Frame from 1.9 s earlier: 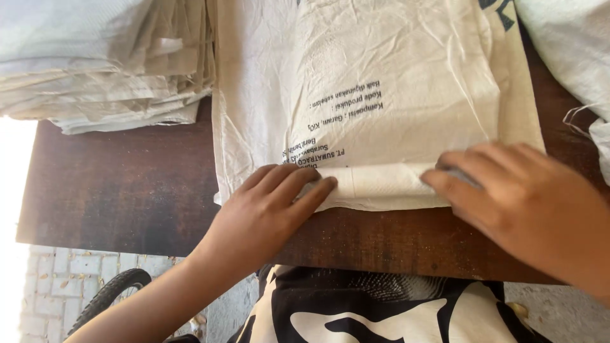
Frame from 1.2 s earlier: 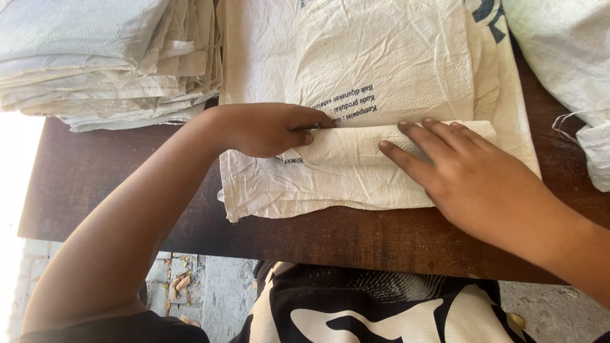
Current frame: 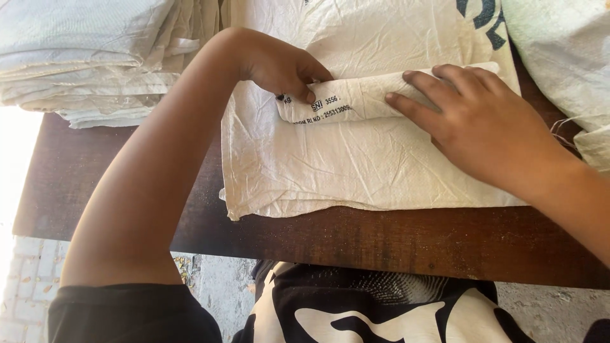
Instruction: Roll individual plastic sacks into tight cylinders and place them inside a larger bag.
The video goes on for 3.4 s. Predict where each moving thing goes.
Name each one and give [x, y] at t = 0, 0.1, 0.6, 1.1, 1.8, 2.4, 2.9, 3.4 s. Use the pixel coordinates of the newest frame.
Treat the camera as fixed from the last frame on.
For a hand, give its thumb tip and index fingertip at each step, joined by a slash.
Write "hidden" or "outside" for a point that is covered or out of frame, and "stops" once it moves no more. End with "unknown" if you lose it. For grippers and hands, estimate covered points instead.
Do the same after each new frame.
white woven plastic sack with dark print: [386, 67] [385, 65] [370, 52] [374, 46] [364, 31] [374, 68] [377, 118] [361, 110]
left hand: [316, 105]/[329, 86] [318, 102]/[331, 81] [333, 123]/[343, 80] [336, 114]/[343, 53] [353, 58]/[339, 11] [339, 94]/[342, 60] [348, 153]/[341, 127] [355, 128]/[339, 101]
right hand: [432, 129]/[392, 91] [427, 116]/[390, 87] [416, 71]/[386, 53] [411, 45]/[393, 18] [382, 43]/[359, 4] [388, 101]/[377, 43] [388, 168]/[375, 117] [386, 132]/[370, 77]

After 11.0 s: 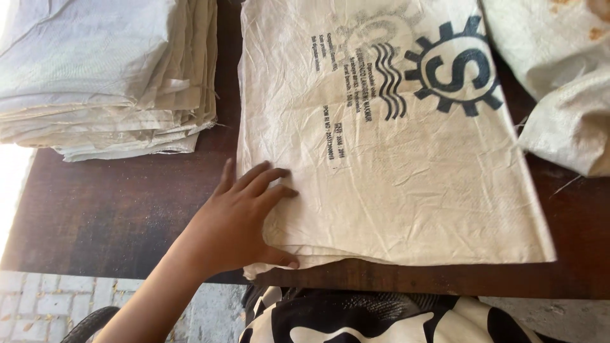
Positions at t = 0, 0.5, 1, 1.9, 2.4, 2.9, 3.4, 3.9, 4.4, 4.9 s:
white woven plastic sack with gear logo: [381, 129] [347, 135] [353, 140] [374, 147] [357, 94] [341, 46] [327, 44] [357, 99] [351, 109] [351, 120]
left hand: [299, 266]/[297, 193] [255, 271]/[260, 226] [248, 278]/[248, 242] [211, 227]/[220, 218] unknown

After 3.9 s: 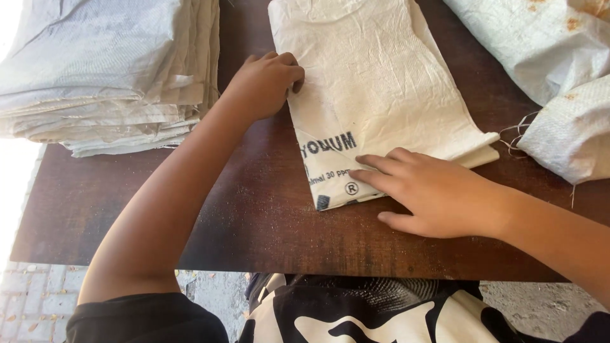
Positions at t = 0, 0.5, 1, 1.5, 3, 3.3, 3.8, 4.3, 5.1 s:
white woven plastic sack with gear logo: [372, 95] [367, 104] [366, 114] [365, 132] [367, 141] [371, 146] [374, 141] [373, 134] [374, 124]
left hand: [283, 90]/[294, 90] [311, 219]/[317, 197] [302, 219]/[308, 201] [295, 229]/[298, 218] [289, 231]/[294, 210] [286, 228]/[291, 218] [290, 198]/[292, 187] [296, 204]/[301, 189] [333, 213]/[348, 178]
right hand: [378, 223]/[354, 168] [448, 205]/[419, 176] [446, 216]/[426, 191] [459, 224]/[438, 209] [458, 221]/[446, 203] [466, 230]/[455, 216] [460, 213]/[448, 204] [454, 212]/[450, 192] [434, 197]/[426, 174]

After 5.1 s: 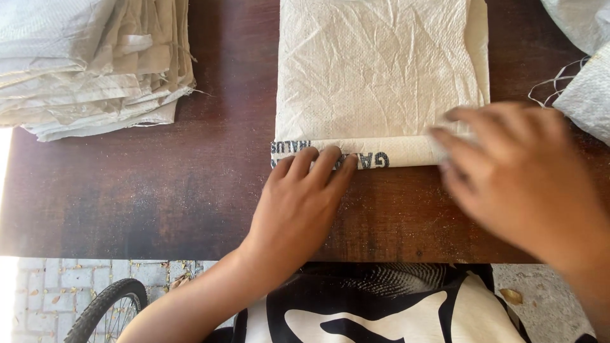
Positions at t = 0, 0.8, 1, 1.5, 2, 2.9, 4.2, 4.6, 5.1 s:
white woven plastic sack with gear logo: [381, 81] [382, 56] [380, 48] [372, 52] [373, 75] [372, 71] [375, 46] [375, 53] [375, 45]
left hand: [331, 194]/[349, 153] [303, 178]/[336, 144] [296, 174]/[330, 140] [297, 171]/[324, 140] [306, 154]/[327, 135] [284, 172]/[308, 140] [288, 118]/[307, 97] [286, 117]/[304, 99] [287, 115]/[319, 80]
right hand: [450, 170]/[441, 142] [460, 174]/[452, 142] [462, 172]/[449, 140] [463, 173]/[439, 137] [461, 165]/[444, 141] [455, 178]/[438, 140] [458, 150]/[436, 109] [461, 126]/[425, 94] [461, 120]/[422, 83]

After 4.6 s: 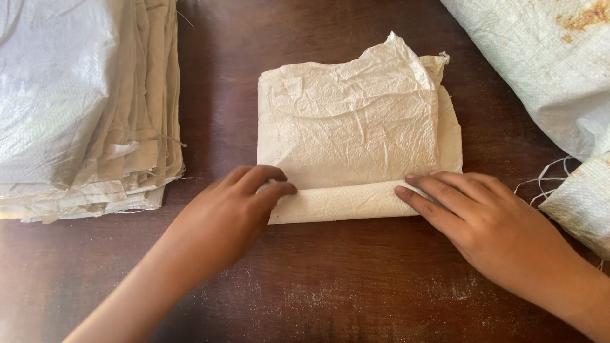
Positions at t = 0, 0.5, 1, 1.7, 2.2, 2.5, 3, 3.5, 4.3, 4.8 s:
white woven plastic sack with gear logo: [357, 152] [358, 144] [356, 125] [347, 119] [343, 100] [356, 82] [358, 123] [356, 137] [353, 130] [353, 135]
left hand: [275, 211]/[293, 192] [277, 205]/[307, 175] [290, 161]/[306, 146] [341, 221]/[348, 164] [355, 184]/[341, 109] [341, 122]/[342, 72] [336, 159]/[335, 131] [347, 162]/[340, 127] [333, 165]/[341, 103] [328, 144]/[339, 105]
right hand: [442, 217]/[406, 187] [442, 209]/[403, 173] [409, 191]/[384, 153] [402, 144]/[373, 120] [396, 115]/[381, 88] [391, 122]/[379, 79] [404, 140]/[388, 123] [398, 150]/[371, 126] [381, 125]/[358, 99] [392, 146]/[356, 104]

